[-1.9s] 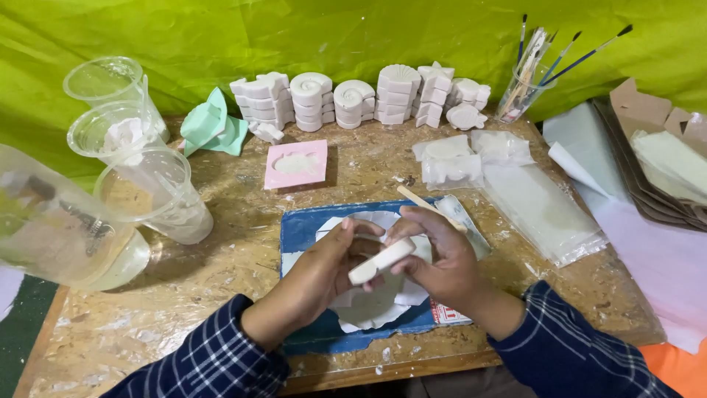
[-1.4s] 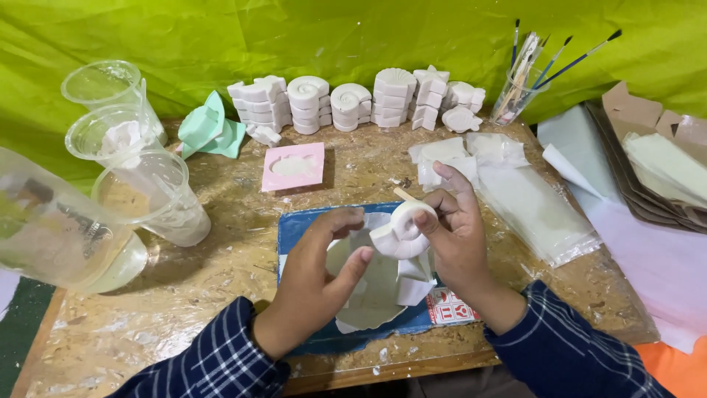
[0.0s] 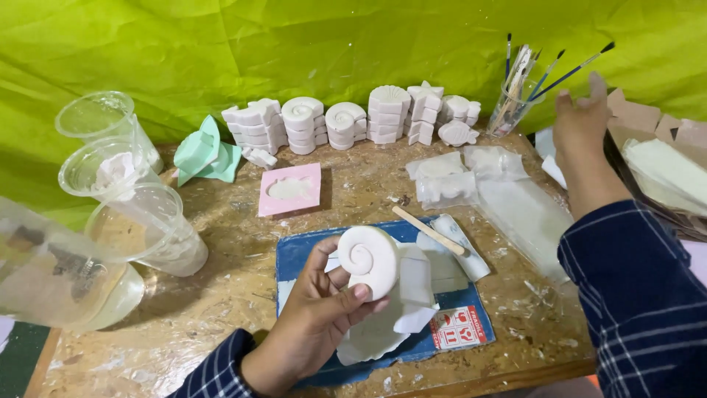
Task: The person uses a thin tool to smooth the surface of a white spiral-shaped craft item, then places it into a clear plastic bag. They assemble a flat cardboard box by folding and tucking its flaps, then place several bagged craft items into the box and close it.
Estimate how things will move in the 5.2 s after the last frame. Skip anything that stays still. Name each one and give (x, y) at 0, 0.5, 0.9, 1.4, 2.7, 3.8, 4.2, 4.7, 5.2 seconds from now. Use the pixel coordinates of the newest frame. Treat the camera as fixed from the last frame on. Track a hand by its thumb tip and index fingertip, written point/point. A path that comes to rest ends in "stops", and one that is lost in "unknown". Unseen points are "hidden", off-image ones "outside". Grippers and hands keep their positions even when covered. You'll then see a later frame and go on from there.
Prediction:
white spiral shell plaster cast: (368, 261) (368, 267) (374, 266) (376, 268) (374, 266) (375, 271) (373, 266) (375, 268) (380, 273)
long blue paintbrush: (557, 81) (604, 94) (544, 180) (501, 320) (505, 316) (484, 350) (503, 330) (502, 329) (477, 352)
left hand: (366, 295)/(348, 245) (376, 295)/(352, 234) (381, 300)/(355, 232) (383, 308)/(359, 235) (379, 304)/(356, 239) (383, 307)/(361, 244) (383, 303)/(357, 239) (385, 306)/(360, 242) (387, 313)/(363, 247)
right hand: (565, 94)/(596, 73) (663, 41)/(626, 59) (480, 207)/(455, 208) (402, 297)/(394, 289) (402, 303)/(393, 288) (396, 329)/(382, 311) (406, 310)/(395, 290) (407, 299)/(397, 283) (396, 320)/(386, 306)

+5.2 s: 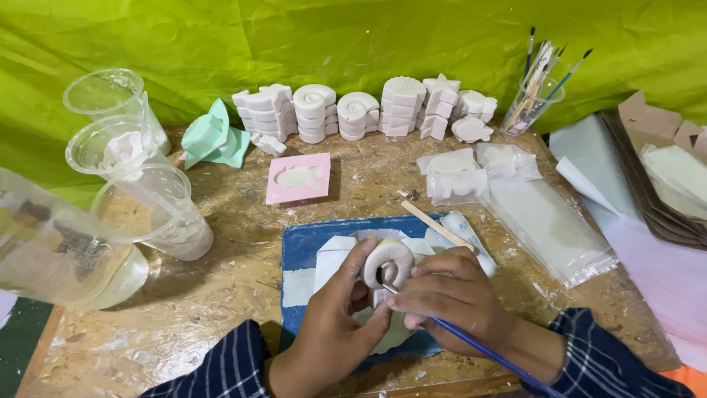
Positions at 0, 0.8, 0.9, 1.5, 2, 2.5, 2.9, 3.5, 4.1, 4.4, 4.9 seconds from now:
white spiral shell plaster cast: (388, 266) (393, 275) (393, 272) (390, 270) (391, 270) (378, 261) (381, 262) (360, 247) stops
long blue paintbrush: (486, 352) (496, 321) (490, 346) (495, 331) (493, 353) (504, 325) (486, 349) (530, 187) (622, 33) (598, 43) (573, 68)
left hand: (393, 307)/(372, 239) (398, 312)/(381, 243) (398, 313)/(379, 241) (393, 308)/(371, 239) (395, 311)/(374, 242) (386, 299)/(358, 230) (370, 306)/(362, 233) (369, 273)/(339, 218) (367, 276)/(337, 225) stops
right hand: (403, 314)/(393, 299) (422, 290)/(414, 277) (414, 316)/(400, 296) (421, 300)/(413, 285) (404, 315)/(397, 305) (425, 300)/(417, 287) (406, 318)/(400, 306) (535, 181)/(516, 162) (643, 14)/(629, 6) (600, 37)/(588, 33) (599, 44)/(596, 22)

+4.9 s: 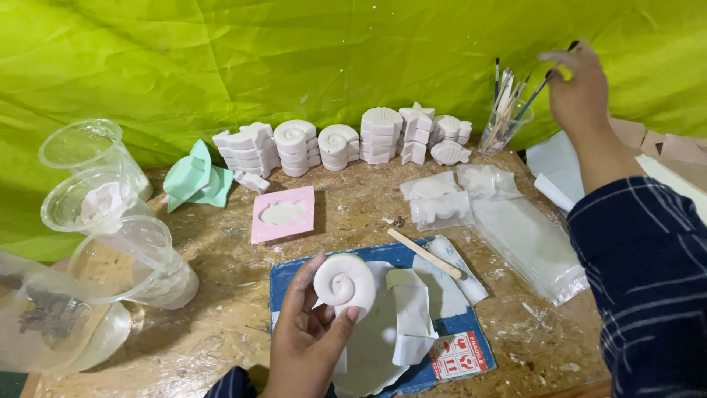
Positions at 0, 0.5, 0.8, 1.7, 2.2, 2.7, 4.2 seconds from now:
white spiral shell plaster cast: (345, 284) (348, 286) (347, 283) (350, 282) (362, 278) (425, 244) (411, 245)
clear plastic bag: hidden (527, 248) (522, 244) (369, 360) (373, 363) (366, 357) (372, 368)
left hand: (354, 310)/(321, 260) (356, 311)/(324, 259) (355, 308)/(323, 256) (352, 291)/(364, 301) (364, 307)/(375, 303) (354, 295)/(338, 311) (358, 308)/(351, 291)
right hand: (558, 67)/(553, 48) (510, 233)/(506, 220) (522, 216)/(515, 220) (356, 351)/(354, 325) (381, 284)/(370, 260) (447, 247)/(428, 216) (430, 252)/(431, 221)

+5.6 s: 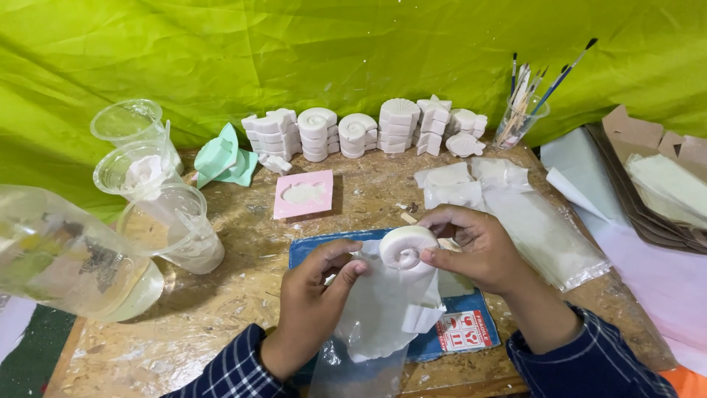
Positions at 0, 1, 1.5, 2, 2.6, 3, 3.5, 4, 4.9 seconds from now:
white spiral shell plaster cast: (408, 249) (389, 275) (400, 259) (393, 276) (372, 263) (378, 272) (373, 259) (378, 255) (382, 263)
clear plastic bag: (367, 326) (360, 327) (377, 324) (373, 322) (375, 321) (392, 323) (389, 320) (396, 321) (381, 319)
left hand: (363, 268)/(358, 248) (361, 266)/(359, 239) (379, 277)/(381, 249) (370, 268)/(371, 267) (360, 255)/(359, 231) (365, 257)/(369, 239) (348, 243)/(354, 228) (345, 246)/(345, 258) (370, 261)/(373, 240)
right hand: (423, 259)/(418, 231) (399, 278)/(395, 254) (405, 250)/(399, 234) (392, 266)/(385, 252) (397, 249)/(381, 237) (401, 236)/(400, 239) (384, 261)/(376, 228) (387, 251)/(379, 225) (397, 240)/(397, 242)

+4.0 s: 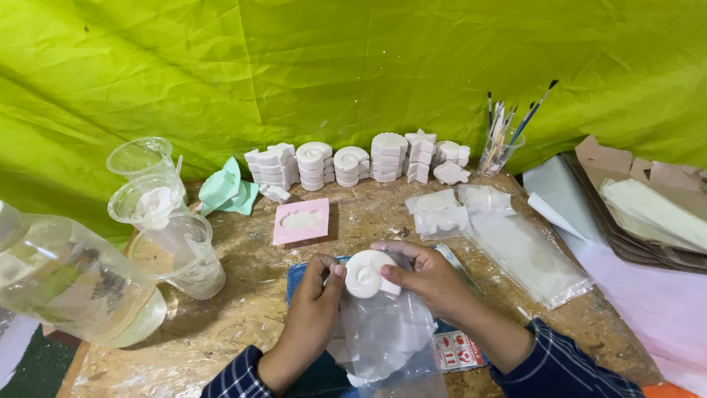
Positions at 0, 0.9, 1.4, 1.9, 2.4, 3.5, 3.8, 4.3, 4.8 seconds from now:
white spiral shell plaster cast: (371, 274) (375, 282) (369, 288) (370, 304) (387, 306) (376, 279) (382, 294) (375, 291) (370, 313)
clear plastic bag: (389, 337) (375, 336) (373, 332) (373, 337) (392, 332) (379, 311) (387, 325) (387, 309) (383, 321)
left hand: (340, 266)/(340, 278) (363, 280)/(366, 261) (361, 276)/(366, 267) (346, 263)/(351, 264) (376, 296)/(385, 283) (362, 276)/(369, 261) (371, 289)/(378, 278) (365, 282)/(368, 272) (340, 259)/(334, 294)
right hand: (379, 270)/(371, 247) (388, 260)/(388, 262) (378, 282)/(371, 259) (375, 288)/(367, 274) (387, 263)/(383, 263) (387, 265)/(381, 247) (389, 257)/(385, 269) (383, 266)/(380, 233) (375, 293)/(365, 280)

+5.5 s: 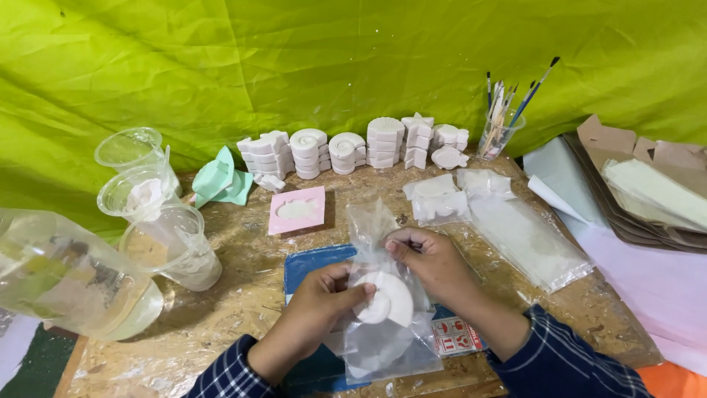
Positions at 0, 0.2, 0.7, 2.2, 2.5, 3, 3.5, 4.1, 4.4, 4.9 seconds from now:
white spiral shell plaster cast: (382, 298) (370, 279) (364, 293) (373, 287) (365, 278) (360, 283) (359, 274) (347, 274) (355, 273) (366, 289)
clear plastic bag: (386, 296) (375, 279) (371, 285) (388, 258) (380, 245) (391, 235) (376, 255) (364, 222) (376, 223) (369, 250)
left hand: (374, 288)/(381, 276) (358, 270)/(359, 268) (342, 251)/(356, 255) (344, 261)/(372, 273) (338, 256)/(364, 262) (336, 254)/(362, 257) (340, 258)/(364, 257) (320, 250)/(350, 255) (328, 254)/(356, 263) (352, 274)/(357, 263)
right hand: (388, 247)/(381, 245) (387, 246)/(373, 238) (376, 275)/(371, 268) (448, 228)/(433, 205) (434, 207)/(427, 214) (460, 186)/(464, 194) (388, 208)/(407, 219) (412, 180)/(441, 105) (420, 192)/(412, 188) (410, 198)/(399, 199)

